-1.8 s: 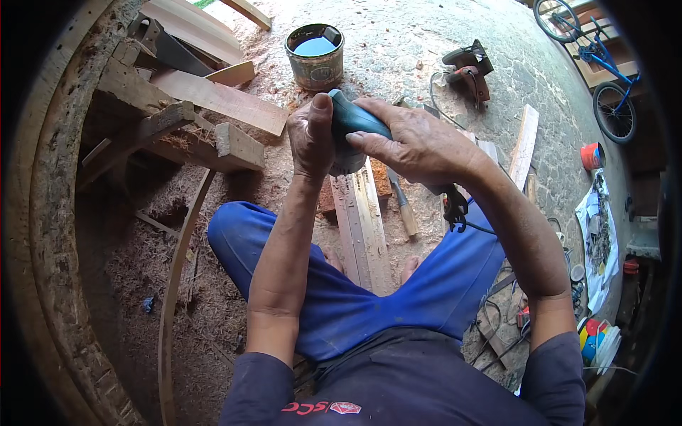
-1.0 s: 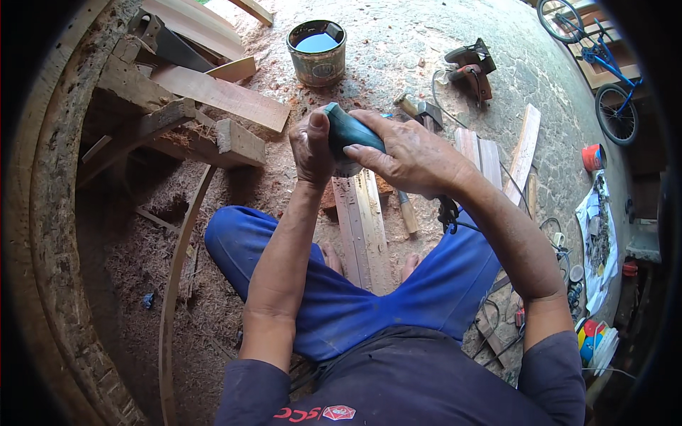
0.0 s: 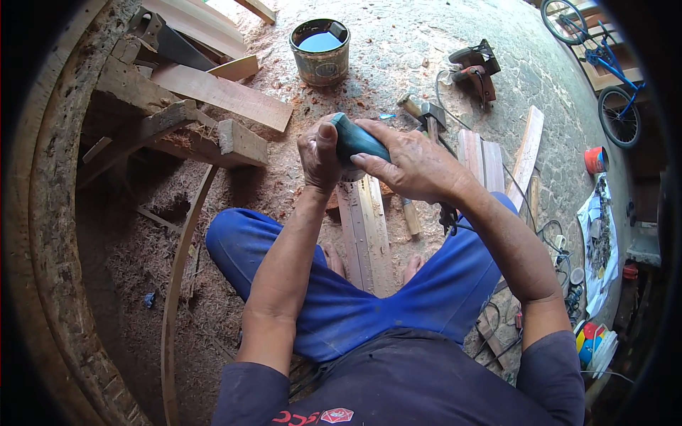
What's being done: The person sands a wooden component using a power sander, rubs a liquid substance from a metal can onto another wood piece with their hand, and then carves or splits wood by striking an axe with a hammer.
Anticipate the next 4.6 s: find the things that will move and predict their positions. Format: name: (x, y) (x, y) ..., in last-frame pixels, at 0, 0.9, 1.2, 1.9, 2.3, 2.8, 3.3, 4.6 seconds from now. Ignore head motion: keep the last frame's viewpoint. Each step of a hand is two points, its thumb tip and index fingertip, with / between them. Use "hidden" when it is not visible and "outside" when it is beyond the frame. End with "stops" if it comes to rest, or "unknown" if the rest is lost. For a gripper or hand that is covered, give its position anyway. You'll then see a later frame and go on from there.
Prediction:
teal corded power drill: (358, 145) (363, 125) (383, 90) (367, 112) (362, 119) (361, 118) (357, 119) (356, 132)
left hand: (324, 123)/(345, 129) (323, 86)/(349, 107) (319, 81)/(321, 75) (316, 82)/(359, 84) (316, 84)/(349, 101) (317, 82)/(348, 101) (315, 83)/(350, 100) (318, 110)/(346, 114)
right hand: (360, 160)/(360, 124) (364, 138)/(363, 94) (397, 105)/(410, 66) (384, 124)/(382, 85) (368, 131)/(368, 102) (368, 130)/(368, 100) (358, 132)/(365, 101) (358, 145)/(363, 117)

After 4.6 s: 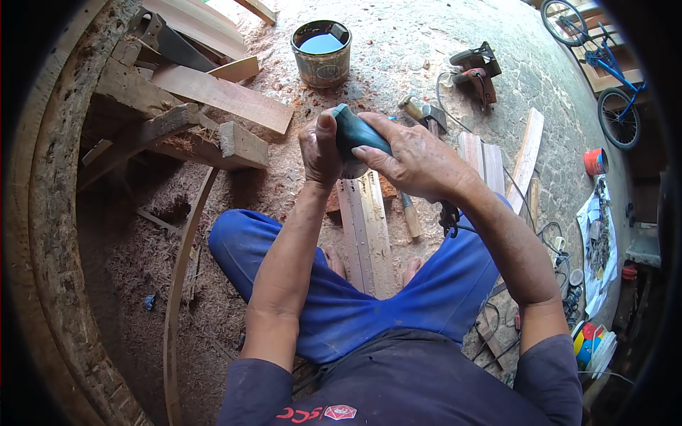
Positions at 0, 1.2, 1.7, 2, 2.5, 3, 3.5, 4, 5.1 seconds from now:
teal corded power drill: (358, 137) (365, 118) (364, 122) (363, 123) (360, 123) (359, 127) (358, 134) (358, 137) (362, 121)
left hand: (320, 115)/(348, 118) (322, 80)/(349, 104) (323, 85)/(353, 104) (322, 86)/(352, 104) (321, 89)/(349, 108) (320, 98)/(345, 118) (320, 110)/(348, 119) (322, 112)/(348, 120) (320, 86)/(349, 105)
right hand: (361, 151)/(365, 122) (369, 133)/(372, 99) (368, 137)/(366, 98) (366, 136)/(365, 99) (362, 138)/(366, 101) (363, 142)/(369, 109) (362, 149)/(368, 120) (362, 150)/(366, 119) (366, 137)/(363, 92)

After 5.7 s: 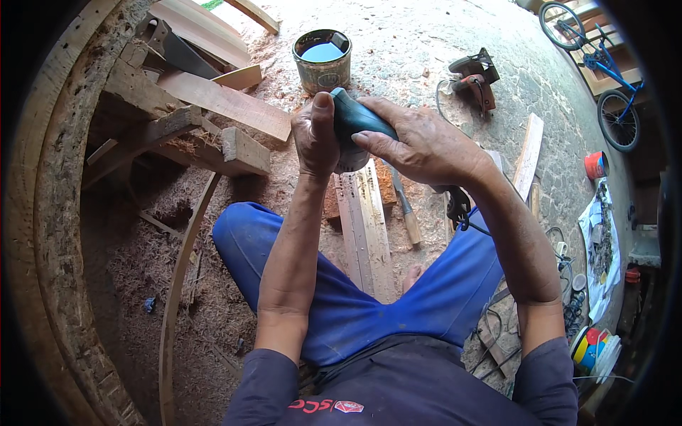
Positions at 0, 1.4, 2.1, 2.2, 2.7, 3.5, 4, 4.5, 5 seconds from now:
teal corded power drill: (358, 125) (363, 122) (355, 127) (353, 130) (353, 135) (354, 140) (359, 126) (366, 116) (402, 103)
left hand: (317, 92)/(347, 109) (325, 87)/(353, 107) (313, 100)/(344, 114) (312, 102)/(342, 117) (313, 111)/(344, 121) (317, 118)/(344, 124) (318, 96)/(342, 117) (319, 90)/(348, 96) (370, 198)/(356, 198)
right hand: (360, 139)/(360, 101) (363, 136)/(366, 102) (356, 139)/(363, 112) (356, 142)/(363, 114) (356, 147)/(361, 118) (356, 151)/(360, 122) (360, 139)/(363, 109) (372, 131)/(373, 96) (418, 111)/(426, 78)

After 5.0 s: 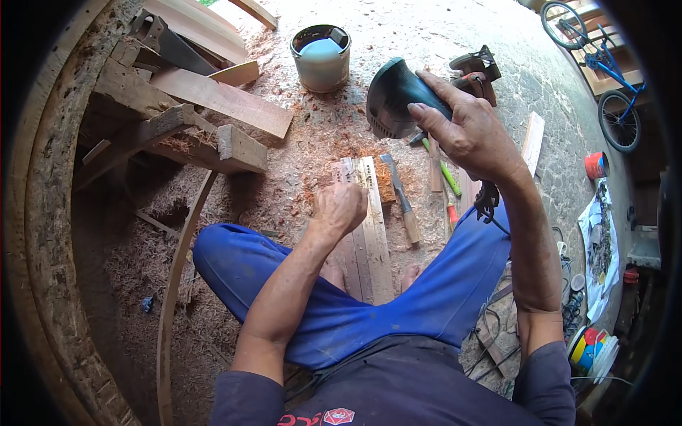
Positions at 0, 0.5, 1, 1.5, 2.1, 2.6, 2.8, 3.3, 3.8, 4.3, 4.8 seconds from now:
teal corded power drill: (400, 100) (368, 105) (351, 110) (348, 109) (345, 113) (349, 113) (352, 116) (355, 123) (354, 123) (357, 130) (357, 130)
left hand: (366, 196)/(352, 197) (308, 114)/(320, 123) (310, 70)/(342, 97) (308, 71)/(337, 97) (307, 75)/(336, 99) (312, 75)/(339, 100) (317, 77)/(343, 101) (320, 86)/(340, 115) (322, 83)/(343, 111) (322, 93)/(344, 116) (320, 93)/(344, 114)
right hand: (417, 108)/(424, 74) (391, 117)/(395, 78) (365, 126)/(361, 90) (360, 122)/(359, 89) (355, 125)/(353, 92) (357, 126)/(356, 94) (356, 129)/(359, 94) (360, 139)/(359, 101) (363, 139)/(360, 97) (364, 150)/(364, 110) (364, 149)/(363, 109)

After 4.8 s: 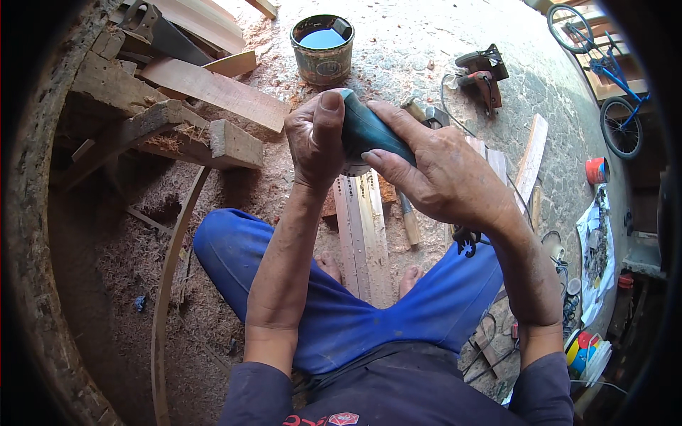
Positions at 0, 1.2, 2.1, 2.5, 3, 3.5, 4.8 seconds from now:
teal corded power drill: (369, 132) (370, 138) (368, 139) (372, 147) (378, 163) (375, 164) (348, 151)
left hand: (329, 90)/(354, 113) (333, 95)/(354, 116) (329, 97)/(351, 122) (335, 95)/(356, 124) (342, 115)/(361, 137) (338, 116)/(356, 140) (292, 108)/(335, 114)
right hand: (378, 156)/(376, 109) (377, 165)/(377, 115) (375, 164)/(376, 116) (381, 177)/(386, 122) (388, 195)/(387, 143) (378, 198)/(388, 156) (359, 177)/(360, 131)

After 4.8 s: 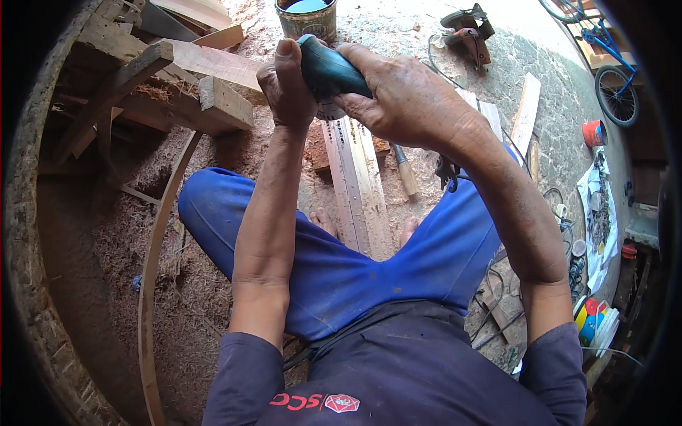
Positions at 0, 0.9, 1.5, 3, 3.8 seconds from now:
teal corded power drill: (331, 77) (341, 68) (340, 73) (372, 25) (583, 216)
left hand: (275, 41)/(318, 49) (294, 36)/(325, 54) (294, 45)/(321, 66) outside (417, 51)/(417, 40)
right hand: (343, 97)/(342, 58) (350, 87)/(349, 48) (353, 88)/(358, 63) (386, 68)/(381, 19) (555, 255)/(598, 224)

